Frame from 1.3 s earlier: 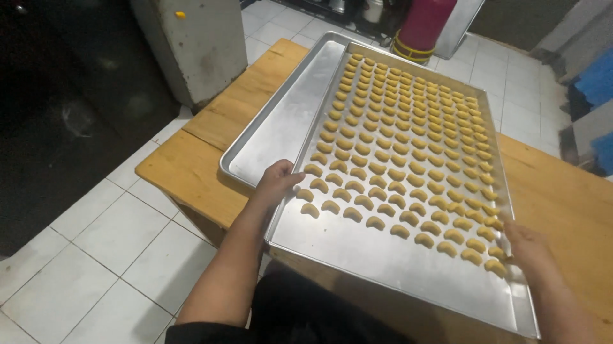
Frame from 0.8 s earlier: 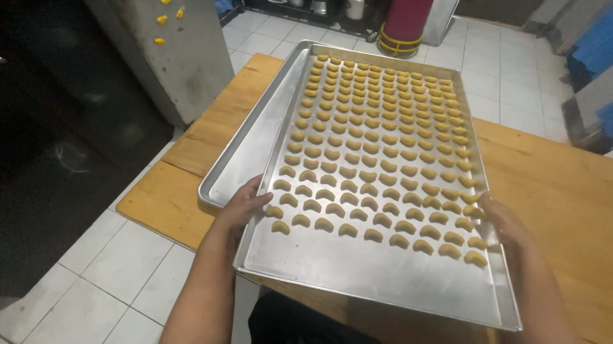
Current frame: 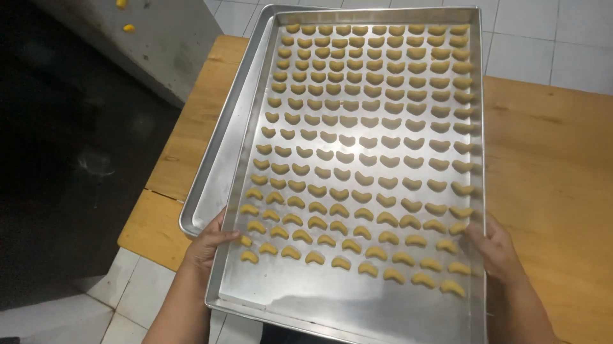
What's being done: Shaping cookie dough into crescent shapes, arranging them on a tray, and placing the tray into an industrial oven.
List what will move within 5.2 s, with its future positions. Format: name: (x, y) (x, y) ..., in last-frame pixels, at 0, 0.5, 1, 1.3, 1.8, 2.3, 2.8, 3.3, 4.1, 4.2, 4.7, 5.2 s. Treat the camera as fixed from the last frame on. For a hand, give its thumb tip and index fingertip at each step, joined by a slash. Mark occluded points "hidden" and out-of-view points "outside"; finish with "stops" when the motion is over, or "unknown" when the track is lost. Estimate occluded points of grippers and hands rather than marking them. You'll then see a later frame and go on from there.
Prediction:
metal baking tray of crescent cookies: (360, 153) (363, 163) (355, 165) (356, 174) (354, 174) (356, 167) (356, 168) (356, 159) (355, 168) (355, 157) (354, 159) (359, 166)
left hand: (241, 236)/(244, 204) (242, 245)/(244, 206) (242, 246)/(251, 206) (241, 247)/(249, 205) (239, 203)/(250, 191) (239, 194)/(247, 168) (243, 200)/(249, 170) (246, 201)/(252, 172) (245, 208)/(249, 172) (250, 208)/(249, 170) (252, 212)/(250, 168) (252, 216)/(252, 171)
right hand: (468, 226)/(460, 211) (472, 230)/(463, 211) (469, 225)/(458, 216) (477, 214)/(468, 222) (475, 210)/(469, 221) (474, 209)/(470, 207) (474, 215)/(471, 214) (480, 215)/(478, 219) (480, 213)/(477, 216) (480, 213)/(479, 212) (479, 215)/(479, 216) (481, 211)/(479, 210)

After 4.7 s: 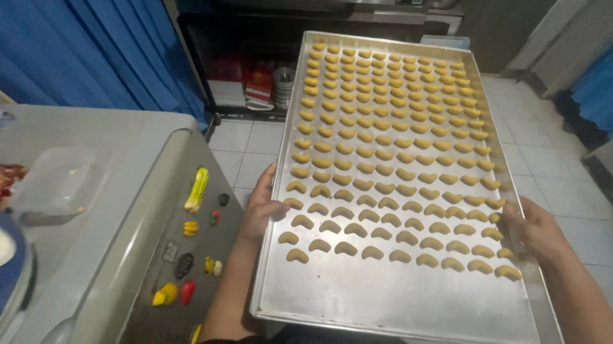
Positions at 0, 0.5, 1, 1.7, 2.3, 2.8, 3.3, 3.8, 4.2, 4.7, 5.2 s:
metal baking tray of crescent cookies: (394, 157) (403, 167) (407, 181) (408, 166) (434, 215) (408, 159) (407, 107) (421, 103) (419, 100) (391, 62) (391, 62)
left hand: (289, 210)/(282, 167) (291, 213)/(286, 168) (291, 214)/(286, 170) (290, 203)/(289, 159) outside (284, 238)/(301, 240) (310, 176)/(317, 177) (331, 148)/(331, 151) (344, 161)/(346, 143) (334, 296)/(343, 282) (321, 257)/(320, 248)
right hand: (506, 209)/(501, 213) (507, 206)/(496, 210) (508, 209)/(497, 209) (508, 192)/(498, 204) outside/(467, 336) (453, 284)/(457, 281) (443, 199)/(444, 199) (450, 175)/(451, 178) (446, 177)/(443, 164) (415, 338)/(404, 327) (401, 275)/(387, 265)

